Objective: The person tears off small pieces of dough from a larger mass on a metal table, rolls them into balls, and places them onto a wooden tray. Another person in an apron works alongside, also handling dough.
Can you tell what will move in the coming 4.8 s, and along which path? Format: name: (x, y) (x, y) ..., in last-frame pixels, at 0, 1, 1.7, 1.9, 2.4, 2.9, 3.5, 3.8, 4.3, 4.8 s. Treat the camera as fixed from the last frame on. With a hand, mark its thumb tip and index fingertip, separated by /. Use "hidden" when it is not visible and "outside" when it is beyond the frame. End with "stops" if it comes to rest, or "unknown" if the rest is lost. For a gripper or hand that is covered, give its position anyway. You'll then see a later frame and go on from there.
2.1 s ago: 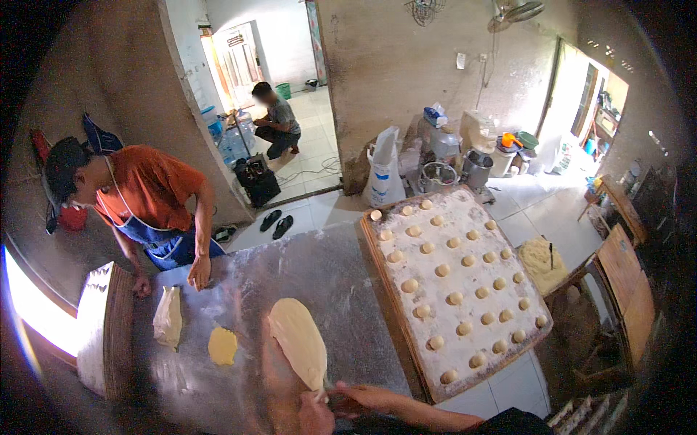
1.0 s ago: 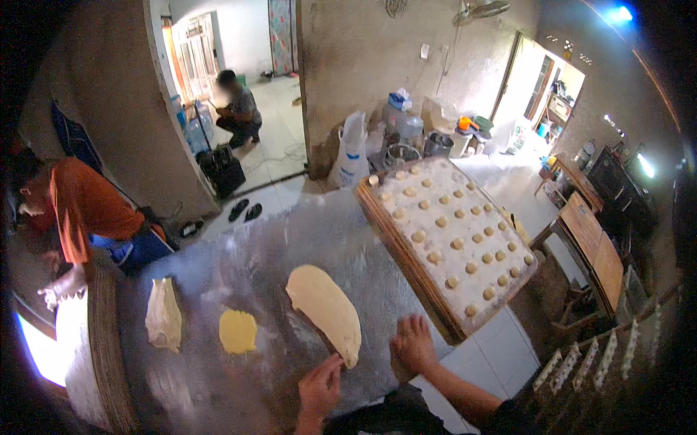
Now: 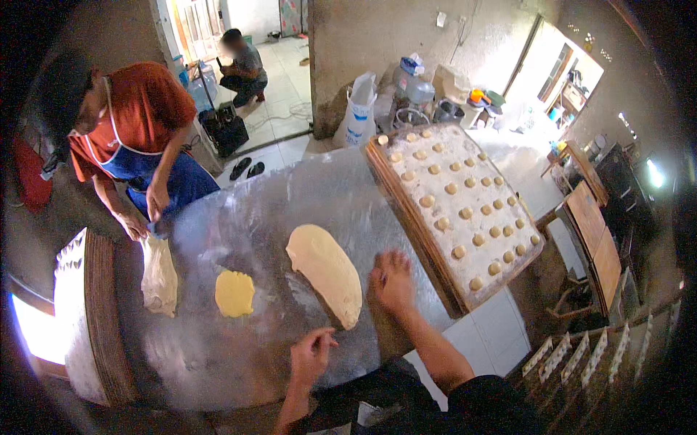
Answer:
left hand: (326, 337)/(330, 330) (346, 318)/(319, 315) (383, 327)/(383, 325) (356, 320)/(356, 321) (315, 331)/(321, 322) (306, 327)/(314, 326) (312, 335)/(313, 328) (354, 324)/(323, 312) (356, 333)/(327, 325) (388, 333)/(379, 315)
right hand: (380, 271)/(385, 252) (450, 152)/(461, 140) (380, 333)/(380, 337) (385, 349)/(385, 344) (395, 303)/(401, 280) (373, 296)/(378, 277) (384, 278)/(396, 258) (388, 271)/(392, 268) (472, 175)/(477, 165) (357, 321)/(356, 335)

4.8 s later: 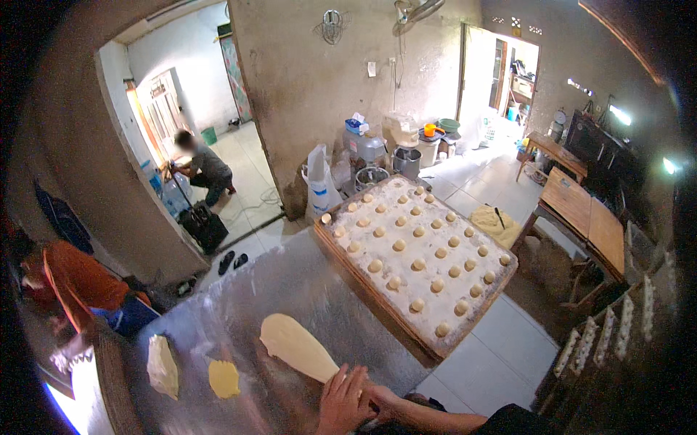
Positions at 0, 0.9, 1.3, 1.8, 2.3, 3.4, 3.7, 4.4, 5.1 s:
left hand: (369, 392)/(359, 377) (337, 393)/(341, 387) (345, 389)/(344, 385) (328, 355)/(322, 358) (324, 361)/(314, 362) (335, 394)/(314, 392) (333, 396)/(310, 390) (367, 383)/(362, 378) (342, 396)/(341, 392)
right hand: (347, 385)/(350, 396) (371, 363)/(366, 345) (372, 394)/(371, 380) (381, 380)/(387, 366) (358, 365)/(361, 350) (383, 178)/(384, 172) (407, 200)/(406, 196) (373, 398)/(379, 401) (402, 388)/(396, 379)

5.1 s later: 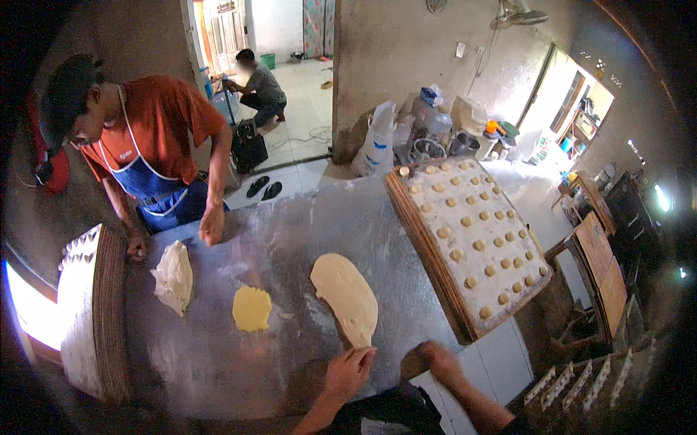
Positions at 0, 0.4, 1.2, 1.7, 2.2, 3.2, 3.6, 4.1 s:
floured wooden tray of dough balls: (470, 239) (470, 239) (470, 239) (470, 239) (470, 239) (477, 236) (460, 250) (557, 389)
left hand: (376, 355)/(374, 350) (381, 326)/(376, 323) (336, 324)/(334, 321) (319, 346)/(320, 342) (373, 329)/(364, 326) (463, 302)/(445, 320) (471, 340)/(458, 340) (605, 337)/(596, 344)
right hand: (424, 360)/(420, 349) (404, 353)/(404, 358) (395, 311)/(401, 298) (403, 302)/(407, 287) (438, 261)/(438, 259) (530, 254)/(529, 261) (495, 273)/(481, 272) (533, 357)/(515, 364)

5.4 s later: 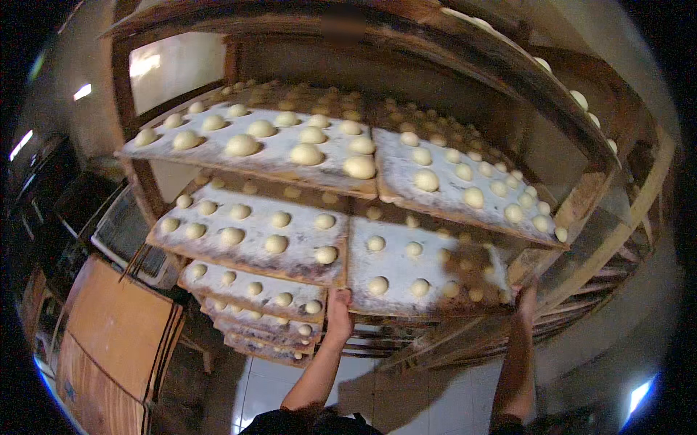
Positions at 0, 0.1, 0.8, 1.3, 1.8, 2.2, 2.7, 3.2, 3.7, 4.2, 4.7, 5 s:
left hand: (342, 296)/(339, 281) (322, 291)/(324, 280) outside unknown
right hand: (532, 278)/(511, 283) (526, 276)/(508, 279) outside unknown

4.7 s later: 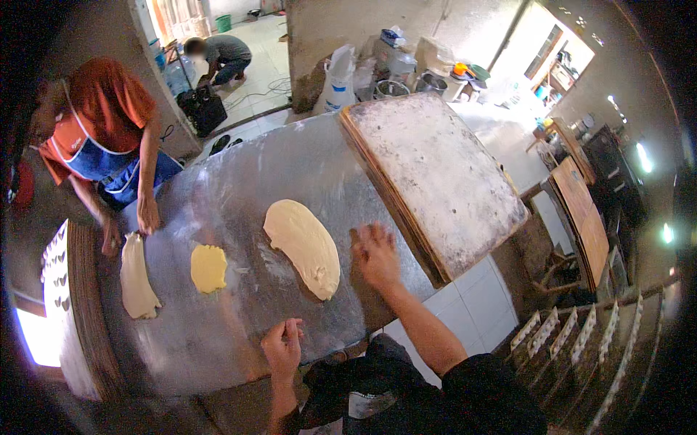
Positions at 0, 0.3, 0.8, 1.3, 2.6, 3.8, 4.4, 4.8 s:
small dough ball: hidden hidden hidden hidden hidden hidden (370, 275) (405, 240)
left hand: (290, 321)/(295, 322) (292, 319)/(296, 322) (319, 290)/(295, 282) (351, 323)/(341, 313) (359, 283)/(356, 280) (278, 316)/(281, 316) (288, 327)/(291, 326) (316, 295)/(294, 287)
right hand: (359, 258)/(358, 239) (360, 258)/(358, 236) (439, 242)/(449, 225) (338, 294)/(330, 310) (372, 297)/(370, 304) (352, 273)/(356, 251) (368, 266)/(370, 244) (403, 236)/(405, 220)

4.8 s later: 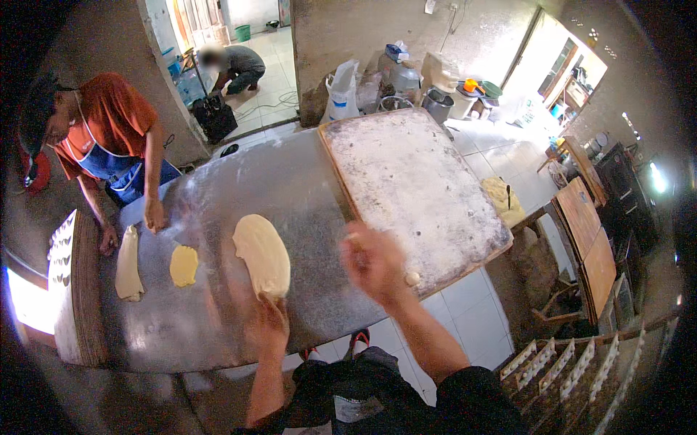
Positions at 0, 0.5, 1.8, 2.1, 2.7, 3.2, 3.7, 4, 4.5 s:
small dough ball: (360, 259) (396, 250) stops
small dough ball: hidden hidden hidden hidden hidden hidden (324, 280) (340, 232) (385, 213)
left hand: (281, 299)/(262, 288) (291, 331)/(283, 314) (308, 292)/(307, 283) (303, 296)/(301, 283) (255, 311)/(258, 310) (248, 315)/(252, 317) (247, 315)/(247, 312) (286, 300)/(264, 288) (290, 322)/(276, 314)
right hand: (354, 254)/(358, 238) (299, 313)/(292, 321) (318, 305)/(318, 308) (329, 292)/(333, 270) (321, 274)/(334, 252) (326, 268)/(333, 252) (332, 279)/(339, 262) (340, 225)/(348, 218) (296, 305)/(290, 312)

